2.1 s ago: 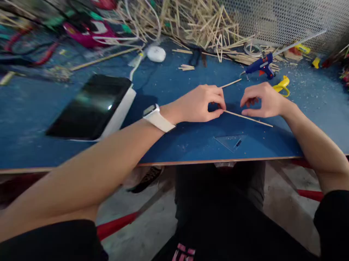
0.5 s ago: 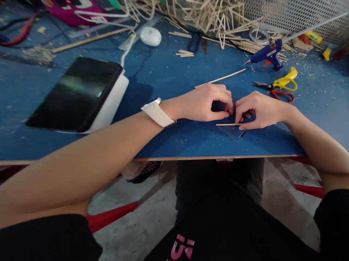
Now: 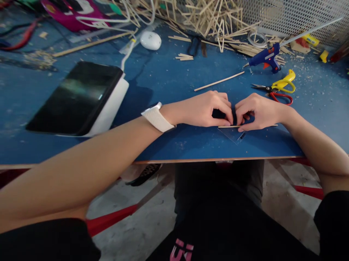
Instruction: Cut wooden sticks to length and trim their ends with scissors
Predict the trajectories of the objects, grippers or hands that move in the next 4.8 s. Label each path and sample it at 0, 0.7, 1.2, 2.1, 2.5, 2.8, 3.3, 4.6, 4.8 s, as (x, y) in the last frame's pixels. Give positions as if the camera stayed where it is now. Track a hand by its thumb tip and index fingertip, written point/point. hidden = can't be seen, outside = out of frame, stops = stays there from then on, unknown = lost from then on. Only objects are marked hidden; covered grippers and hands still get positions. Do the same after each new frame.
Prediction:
red and yellow handled scissors: (275, 91) (275, 91) (275, 91) (245, 94) (258, 84) stops
yellow utility knife: (288, 77) (288, 77) (288, 77) (288, 77) (283, 82) (281, 85) (287, 80) (232, 91) (234, 92)
right hand: (237, 130)/(241, 129) (237, 130)/(240, 128) (240, 125)/(242, 123) (244, 94)/(236, 96) (263, 89)/(259, 86) (286, 87)/(275, 83) (288, 89)/(281, 83) (230, 106)/(237, 111) (230, 104)/(236, 110)

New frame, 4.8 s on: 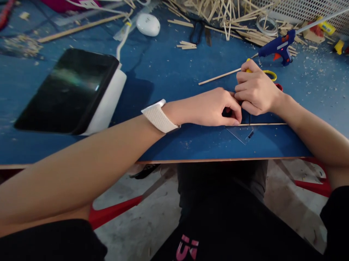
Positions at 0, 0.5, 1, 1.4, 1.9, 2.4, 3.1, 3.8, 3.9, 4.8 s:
yellow utility knife: (249, 88) (252, 90) (252, 90) (253, 92) (254, 90) (251, 90) (253, 88) (251, 74) (253, 71) (254, 70)
right hand: (237, 100)/(243, 106) (239, 100)/(241, 107) (237, 98)/(234, 103) (237, 97)/(236, 101) (237, 94)/(240, 102) (238, 93)/(240, 102) (237, 93)/(243, 102) (229, 102)/(236, 105) (229, 99)/(235, 105) (232, 93)/(235, 103)

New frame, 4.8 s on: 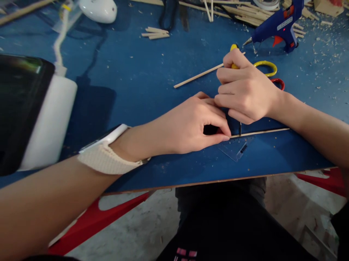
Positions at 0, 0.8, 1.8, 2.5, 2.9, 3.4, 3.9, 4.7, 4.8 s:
yellow utility knife: (237, 86) (232, 93) (232, 90) (235, 89) (237, 91) (238, 92) (237, 90) (234, 84) (233, 86)
left hand: (232, 134)/(231, 146) (229, 133)/(230, 144) (227, 133)/(228, 143) (228, 133)/(226, 143) (227, 132)/(229, 138) (228, 131)/(231, 138) (228, 133)/(231, 141) (229, 133)/(236, 141) (229, 133)/(236, 141)
right hand: (221, 98)/(228, 107) (224, 96)/(215, 107) (222, 90)/(215, 100) (226, 90)/(220, 101) (231, 94)/(220, 100) (232, 95)/(226, 101) (227, 93)/(225, 101) (228, 89)/(224, 101) (230, 90)/(225, 102)

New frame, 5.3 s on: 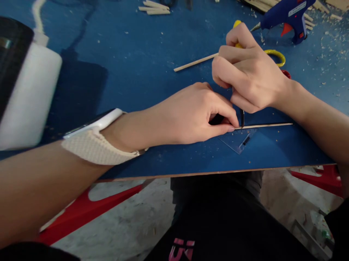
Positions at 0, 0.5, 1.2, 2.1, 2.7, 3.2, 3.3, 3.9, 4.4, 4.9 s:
long thin wooden stick: (254, 127) (253, 126) (254, 127) (254, 126) (254, 127) (253, 126) (254, 126) (254, 126) (254, 127) (271, 103)
red and yellow handled scissors: (276, 62) (276, 62) (276, 62) (276, 62) (276, 62) (276, 62) (276, 62) (276, 62) (276, 62) (265, 72)
yellow utility knife: hidden hidden hidden (243, 84) hidden hidden (293, 83) (316, 82) (325, 86) (341, 93)
left hand: (231, 124)/(235, 131) (232, 123)/(234, 132) (232, 123)/(235, 134) (233, 123)/(234, 135) (234, 124)/(235, 135) (236, 124)/(236, 133) (236, 124)/(236, 134) (235, 124)/(234, 133) (237, 124)/(236, 131) (233, 92)/(238, 97)
right hand: (233, 73)/(222, 87) (229, 75)/(224, 86) (226, 80)/(222, 92) (229, 77)/(217, 92) (236, 73)/(219, 83) (272, 107)/(266, 82) (277, 101)/(272, 85) (307, 91)/(313, 90) (279, 82)/(267, 75) (270, 77)/(261, 63)

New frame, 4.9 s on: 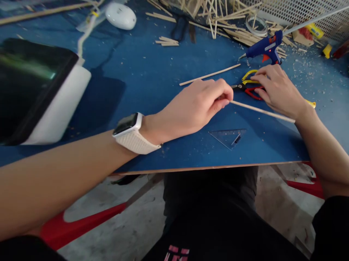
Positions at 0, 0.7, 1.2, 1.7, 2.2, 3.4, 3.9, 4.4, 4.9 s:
long thin wooden stick: (254, 109) (244, 30) (259, 62) (248, 50) (248, 60) (248, 61) (247, 60) (249, 52) (247, 45)
red and yellow handled scissors: (247, 86) (253, 83) (248, 97) (245, 100) (244, 102) (241, 103) (241, 101) stops
left hand: (224, 101)/(228, 105) (215, 54)/(213, 63) (227, 79)/(227, 86) (226, 87)/(226, 93) (223, 91)/(225, 95) (224, 90)/(227, 95) (224, 90)/(225, 97) (235, 78)/(229, 97) (240, 80)/(226, 99)
right hand: (255, 90)/(247, 80) (248, 102)/(250, 89) (243, 110)/(245, 111) (241, 109)/(235, 109) (239, 116)/(234, 112) (239, 113)/(230, 111) (239, 111)/(233, 112) (239, 109)/(238, 112) (235, 113)/(235, 111)

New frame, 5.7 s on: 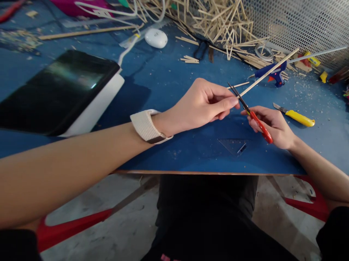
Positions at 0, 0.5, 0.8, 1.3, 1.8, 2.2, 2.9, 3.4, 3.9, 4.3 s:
long thin wooden stick: (258, 81) (259, 77) (264, 74) (263, 80) (270, 77) (202, 119) (202, 119) (202, 119) (209, 119) (243, 73)
red and yellow handled scissors: (251, 113) (253, 109) (254, 108) (252, 111) (254, 111) (266, 102) (251, 109) (246, 113) (253, 106) (283, 81)
left hand: (244, 102)/(237, 114) (247, 98)/(242, 110) (244, 99)/(242, 111) (245, 100)/(240, 113) (239, 98)/(225, 116) (227, 139)/(241, 128) (301, 221)/(298, 223) (221, 231)/(233, 233) (210, 114)/(207, 118) (231, 76)/(236, 78)
right hand: (245, 123)/(242, 120) (249, 119)/(241, 114) (249, 118)/(241, 110) (244, 127)/(242, 116) (246, 122)/(243, 115) (259, 108)/(253, 105) (250, 118)/(251, 114) (247, 121)/(247, 115) (249, 113)/(252, 113) (276, 82)/(270, 82)

